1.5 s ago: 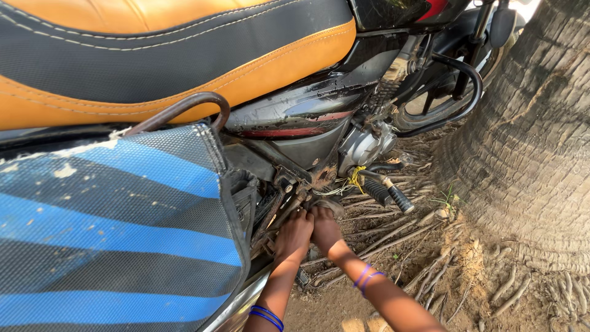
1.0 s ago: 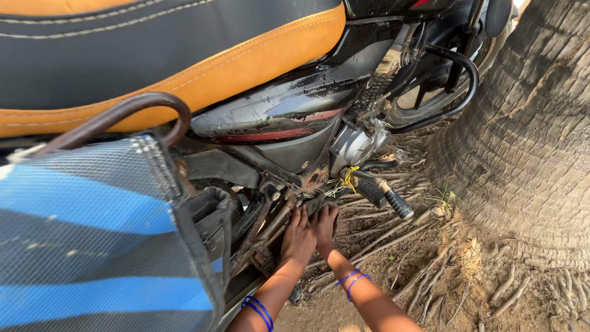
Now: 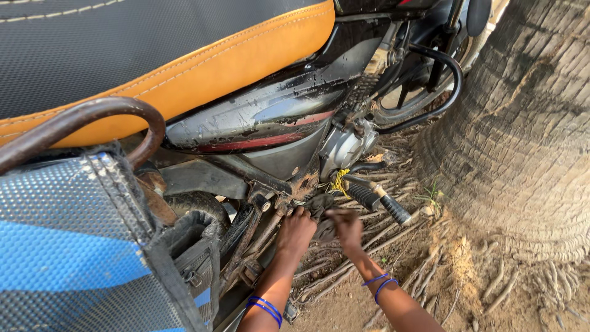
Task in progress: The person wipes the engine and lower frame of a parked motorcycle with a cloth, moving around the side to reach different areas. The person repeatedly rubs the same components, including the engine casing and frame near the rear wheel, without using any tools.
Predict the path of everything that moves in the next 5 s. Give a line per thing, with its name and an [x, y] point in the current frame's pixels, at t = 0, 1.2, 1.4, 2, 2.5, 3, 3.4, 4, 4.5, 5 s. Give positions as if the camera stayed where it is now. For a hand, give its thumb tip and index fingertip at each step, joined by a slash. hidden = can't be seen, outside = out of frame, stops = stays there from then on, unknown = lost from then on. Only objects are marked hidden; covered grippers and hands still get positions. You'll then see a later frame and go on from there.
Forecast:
grey-brown cleaning cloth: [323, 216] [316, 209] [314, 210] [307, 211] [306, 201] [309, 193] [308, 194] [346, 142] [360, 169] [344, 170]
left hand: [298, 227]/[301, 224] [304, 225]/[306, 225] [304, 224]/[308, 225] [298, 235]/[301, 231] [312, 222]/[308, 219] [305, 216]/[307, 208] [303, 222]/[308, 209] [354, 204]/[350, 190] [375, 182]/[375, 192] [351, 176]/[354, 181]
right hand: [334, 216]/[335, 216] [336, 189]/[328, 189] [334, 191]/[326, 191] [309, 211]/[299, 213] [319, 162]/[329, 148] [326, 163]/[325, 158] [325, 163]/[324, 158] [371, 158]/[373, 146] [367, 170]/[359, 180] [354, 168]/[345, 170]

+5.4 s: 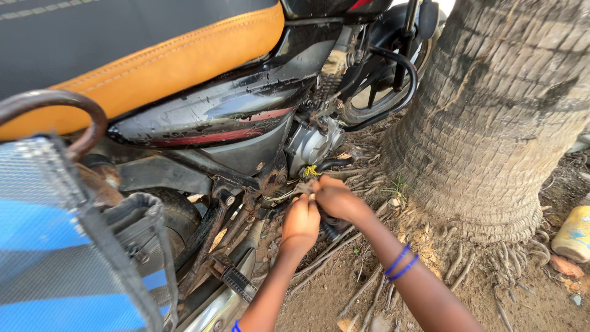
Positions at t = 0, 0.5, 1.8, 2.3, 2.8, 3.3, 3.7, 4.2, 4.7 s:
grey-brown cleaning cloth: [307, 188] [306, 198] [310, 214] [309, 212] [319, 185] [313, 214] [310, 196] [304, 210] [317, 198]
left hand: [313, 196]/[311, 201] [307, 214]/[308, 217] [327, 228]/[322, 230] [323, 224]/[314, 230] [330, 216]/[325, 214] [328, 216]/[320, 208] [310, 213]/[307, 201] [307, 213]/[308, 211] [327, 205]/[322, 199]
right hand: [315, 184]/[326, 189] [313, 196]/[318, 192] [318, 204]/[321, 206] [316, 196]/[320, 199] [327, 179]/[330, 168] [307, 205]/[310, 214] [307, 209]/[301, 199] [308, 205]/[310, 204] [322, 189]/[322, 189]

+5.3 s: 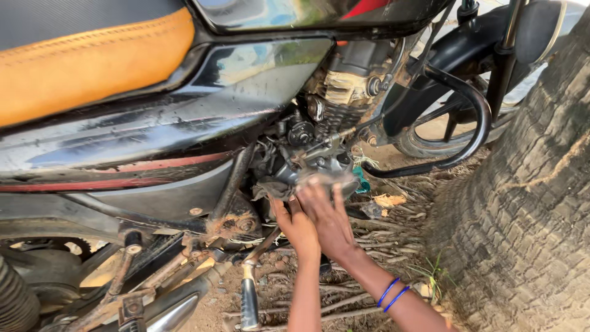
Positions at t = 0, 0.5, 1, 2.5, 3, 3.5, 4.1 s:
grey-brown cleaning cloth: [309, 184] [266, 166] [276, 167] [267, 163] [263, 174] [253, 183] [263, 165]
left hand: [293, 199]/[280, 188] [255, 198]/[260, 184] [258, 198]/[262, 190] [272, 199]/[265, 196] [269, 200]/[262, 195] [266, 202]/[261, 197] [263, 204]/[261, 192]
right hand: [311, 219]/[301, 190] [267, 189]/[272, 169] [285, 210]/[271, 188] [270, 197]/[262, 181] [264, 194]/[252, 170] [260, 206]/[253, 184] [264, 182]/[266, 149]

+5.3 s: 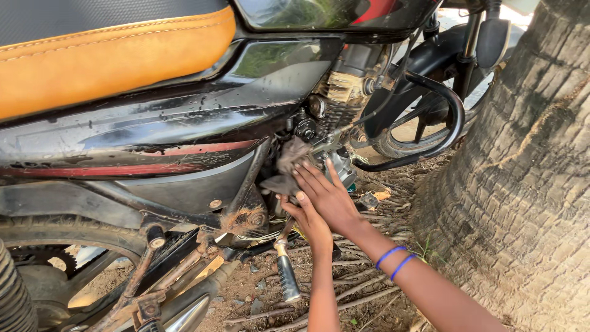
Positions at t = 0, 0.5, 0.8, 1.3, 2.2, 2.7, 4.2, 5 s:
grey-brown cleaning cloth: [289, 166] [333, 170] [323, 159] [326, 161] [322, 162] [328, 170] [334, 169] [337, 160]
left hand: [300, 194]/[286, 188] [323, 196]/[313, 181] [318, 185]/[302, 171] [313, 177]/[307, 161] [318, 183]/[298, 165] [315, 199]/[309, 182] [320, 204]/[320, 193] [326, 205]/[327, 188]
right hand: [308, 202]/[299, 175] [347, 181]/[337, 161] [333, 168]/[322, 141] [335, 171]/[316, 155] [335, 178]/[324, 153] [330, 182]/[331, 166] [343, 163]/[343, 154] [346, 168]/[343, 147]

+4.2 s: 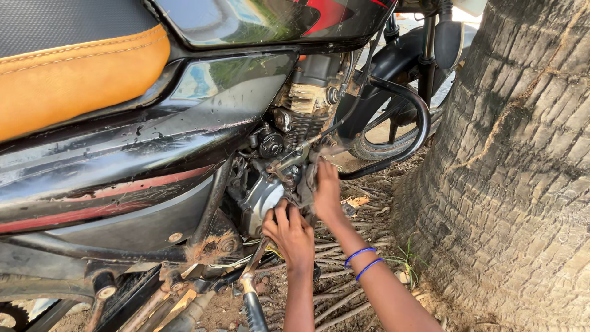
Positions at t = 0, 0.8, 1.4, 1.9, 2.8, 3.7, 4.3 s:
grey-brown cleaning cloth: [308, 184] [309, 175] [314, 189] [327, 184] [318, 187] [322, 198] [324, 200]
left hand: [296, 223]/[295, 211] [303, 224]/[302, 206] [301, 221]/[303, 208] [304, 218]/[306, 203] [307, 223]/[307, 198] [312, 229]/[308, 206] [313, 231]/[314, 216]
right hand: [317, 177]/[316, 167] [320, 182]/[315, 161] [332, 186]/[326, 169] [339, 169]/[333, 161] [326, 171]/[327, 165] [336, 180]/[333, 173] [333, 175]/[332, 186]

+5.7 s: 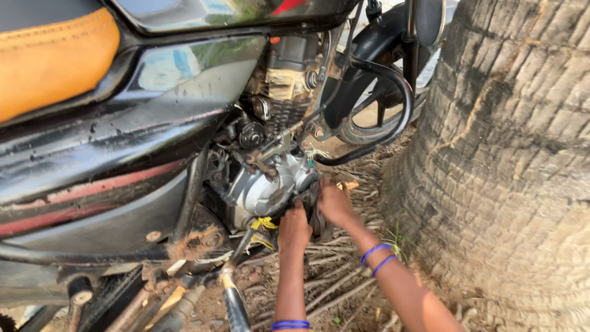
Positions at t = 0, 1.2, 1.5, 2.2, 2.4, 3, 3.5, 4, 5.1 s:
grey-brown cleaning cloth: [313, 205] [298, 223] [290, 215] [290, 218] [287, 216] [249, 259] [212, 290] [234, 269] [208, 284]
left hand: [300, 225]/[298, 207] [293, 233]/[292, 228] [285, 240]/[293, 230] [282, 241]/[285, 234] [280, 238]/[283, 232] [245, 269]/[246, 261] [204, 284]/[216, 270] [236, 272]/[234, 266] [198, 295]/[168, 296]
right hand: [324, 199]/[320, 184] [299, 200]/[303, 181] [290, 232]/[288, 207] [294, 217]/[304, 212] [297, 213]/[302, 194] [248, 278]/[239, 269] [227, 293]/[210, 269] [256, 273]/[249, 251] [237, 285]/[223, 263]

